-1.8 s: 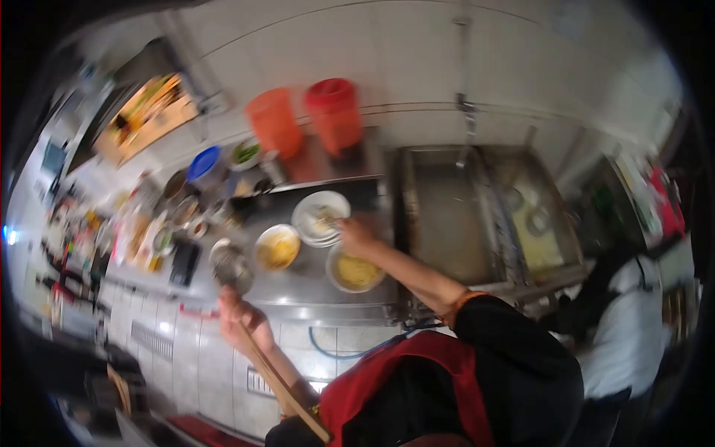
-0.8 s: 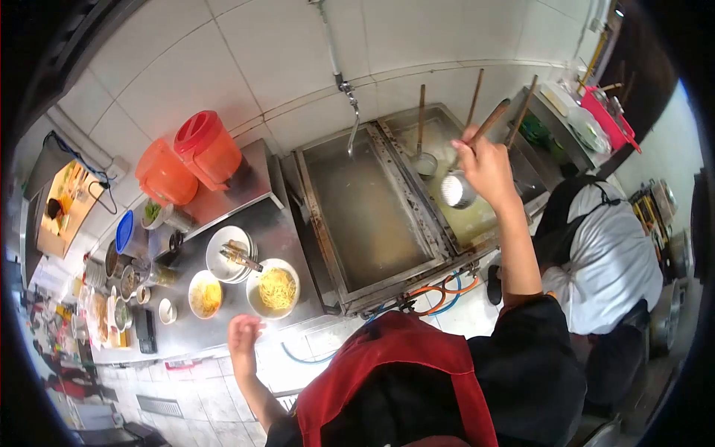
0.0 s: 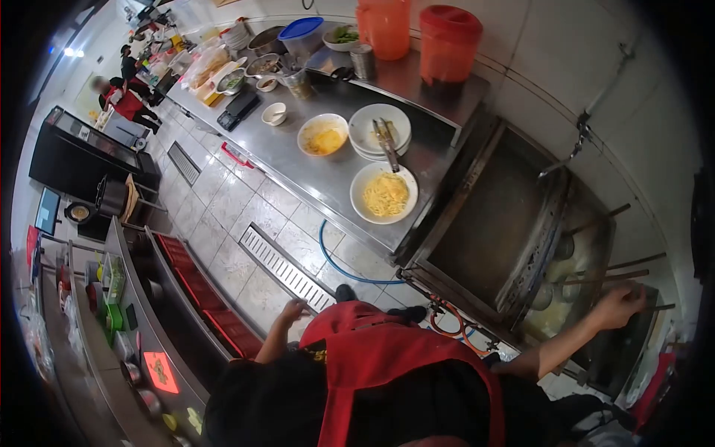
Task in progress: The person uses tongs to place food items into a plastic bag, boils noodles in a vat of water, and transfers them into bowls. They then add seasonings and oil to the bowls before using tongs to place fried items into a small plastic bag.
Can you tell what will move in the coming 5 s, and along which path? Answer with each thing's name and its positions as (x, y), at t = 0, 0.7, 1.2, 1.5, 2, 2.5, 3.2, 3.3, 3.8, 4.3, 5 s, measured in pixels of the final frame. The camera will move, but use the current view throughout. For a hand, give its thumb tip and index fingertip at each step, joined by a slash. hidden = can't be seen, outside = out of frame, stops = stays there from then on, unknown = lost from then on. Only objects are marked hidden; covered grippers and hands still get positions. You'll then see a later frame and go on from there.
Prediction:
white bowl of noodles: (384, 193) (380, 198) (285, 171) (278, 145) (275, 134) stops
small white bowl of white seasoning: (274, 114) (274, 114) (274, 114) (274, 114) (274, 114) (274, 98) (255, 92) (255, 92) (253, 99) (259, 105) (257, 111)
small metal seasoning spoon: (277, 114) (277, 114) (277, 114) (277, 114) (275, 111) (275, 92) (264, 89) (262, 96) (259, 114) (266, 132) (257, 124)
left hand: (306, 302)/(306, 303) (250, 319)/(253, 319) (250, 248)/(254, 245) (245, 209)/(249, 205) (242, 139)/(244, 135) (264, 102)/(272, 98) (243, 95)/(257, 84) (242, 96)/(255, 84) (241, 108)/(251, 90) (247, 112)/(256, 97) (243, 119)/(257, 103)
right hand: (627, 280)/(635, 277) (385, 218)/(390, 210) (292, 182)/(298, 174) (284, 153)/(291, 146) (271, 108)/(275, 106) (269, 87)/(271, 88) (251, 92)/(252, 88) (250, 98)/(251, 95) (249, 110)/(249, 109) (258, 132)/(259, 130) (251, 122)/(250, 122)

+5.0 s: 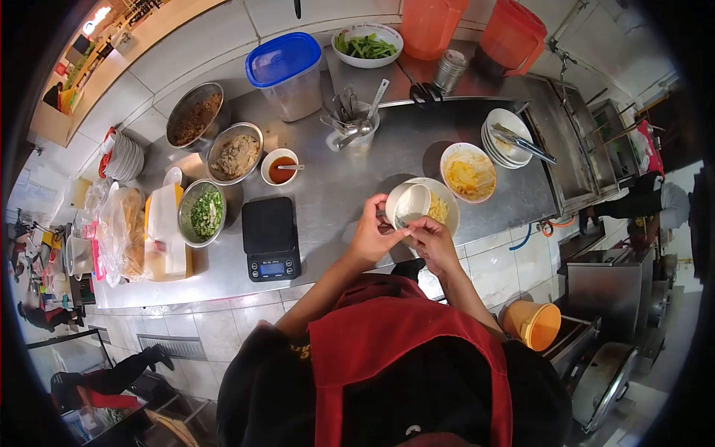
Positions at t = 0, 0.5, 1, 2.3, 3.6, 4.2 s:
small white bowl of white seasoning: (408, 206) (391, 204) (406, 209) (340, 195) stops
small metal seasoning spoon: (403, 222) (437, 220) (402, 225) (345, 217) (352, 196) (352, 196)
left hand: (409, 232)/(389, 196) (390, 226)/(370, 196) (403, 234)/(384, 201) (335, 220)/(334, 212) outside (311, 356)/(320, 352)
right hand: (411, 227)/(411, 227) (447, 229)/(447, 225) (417, 231)/(416, 230) (355, 227)/(352, 221) (341, 192)/(339, 183) (286, 178)/(288, 182)

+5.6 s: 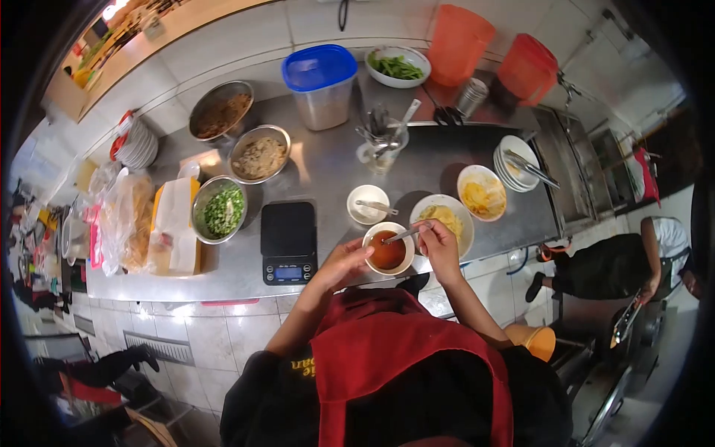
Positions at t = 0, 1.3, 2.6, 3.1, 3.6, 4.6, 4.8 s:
small white bowl of red sauce: (388, 248) (364, 224) (324, 176) stops
small metal sauce spoon: (402, 235) (375, 218) (335, 176) stops
left hand: (371, 248)/(379, 240) (345, 222)/(354, 215) (306, 183)/(297, 171) unknown
right hand: (421, 227)/(414, 229) (401, 214)/(402, 204) (499, 231)/(500, 223) (487, 229)/(490, 220) (484, 223)/(483, 214) (492, 194)/(487, 168) (473, 200)/(463, 172)

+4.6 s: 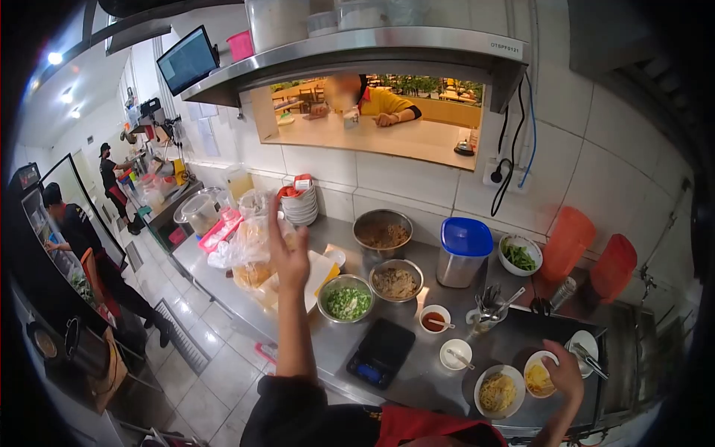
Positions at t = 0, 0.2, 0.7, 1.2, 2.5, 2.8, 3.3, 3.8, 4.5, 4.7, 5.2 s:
orange plastic pitcher without lid: (567, 242) (567, 242) (567, 242) (567, 242) (567, 242) (570, 239) (578, 222) (553, 216) (280, 354) (261, 377) (260, 410)
left hand: (295, 221)/(275, 194) (268, 181)/(294, 168) (313, 155)/(337, 160) (363, 133)/(391, 145) (565, 233)/(558, 212) (584, 247)/(576, 246) (578, 213)/(571, 221) (533, 160)/(534, 171) (230, 364)/(233, 372) (217, 381)/(221, 394) (243, 415)/(249, 424)
right hand: (545, 362)/(549, 344) (531, 360)/(532, 342) (553, 387)/(555, 372) (570, 407)/(574, 395) (581, 265)/(586, 259) (593, 281)/(590, 277) (614, 357)/(613, 355) (600, 331)/(597, 329) (433, 325)/(426, 317) (385, 357)/(378, 347) (348, 341)/(342, 332)

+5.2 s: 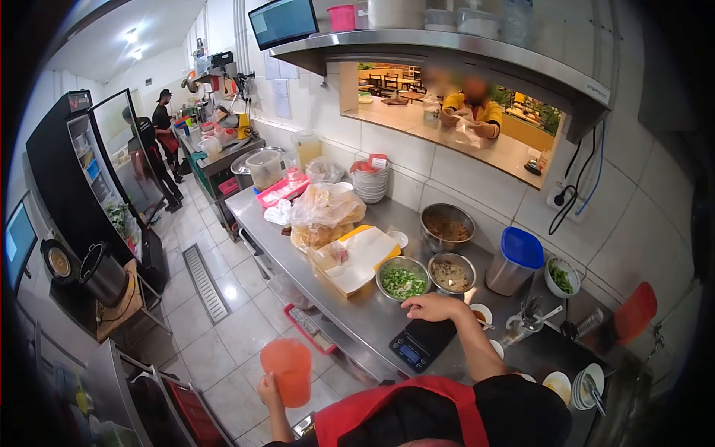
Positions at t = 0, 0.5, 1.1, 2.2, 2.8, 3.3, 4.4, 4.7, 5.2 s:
orange plastic pitcher without lid: (287, 371) (287, 400) (295, 442) hidden hidden hidden hidden hidden hidden
left hand: (270, 373)/(273, 383) (285, 403)/(287, 405) (295, 417)/(299, 420) unknown
right hand: (410, 316)/(405, 307) (430, 236)/(425, 231) (467, 148)/(467, 143) unknown

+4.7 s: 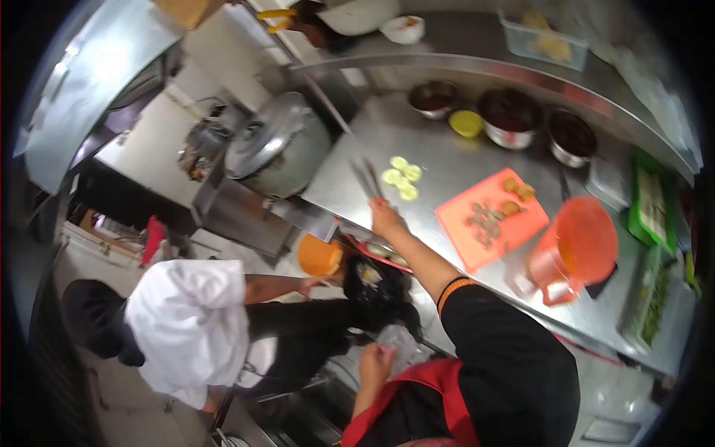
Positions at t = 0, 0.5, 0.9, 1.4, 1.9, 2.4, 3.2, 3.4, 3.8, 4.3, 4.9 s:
small clear plastic bag: (397, 346) (379, 321) (402, 303) (392, 288) (363, 266) (367, 280) (403, 314) (405, 319) (390, 320) (408, 323) (438, 332)
red-handled tongs: (371, 188) (507, 248) (512, 247) (500, 256) (468, 318) (465, 312) (478, 320) (487, 323) (479, 309) (470, 327) (476, 351)
golden fried food piece: hidden (509, 215) (508, 216) (473, 217) (443, 249) (407, 284) (410, 311) (410, 312) (409, 312) (408, 312) (440, 335)
left hand: (396, 350)/(381, 351) (377, 334)/(366, 326) (386, 316)/(383, 304) (375, 292)/(375, 271) (399, 295)/(426, 275) (396, 297)/(392, 283) (391, 324)/(397, 284) (397, 328)/(400, 288) (358, 318)/(377, 294) (392, 316)/(410, 285) (429, 318)/(443, 311)
right hand: (378, 216)/(375, 203) (505, 297)/(514, 283) (510, 293)/(521, 278) (514, 308)/(524, 285) (503, 355)/(505, 328) (503, 351)/(506, 327) (522, 349)/(518, 323) (526, 352)/(522, 325) (521, 349)/(517, 317) (522, 363)/(508, 333) (521, 380)/(509, 353)

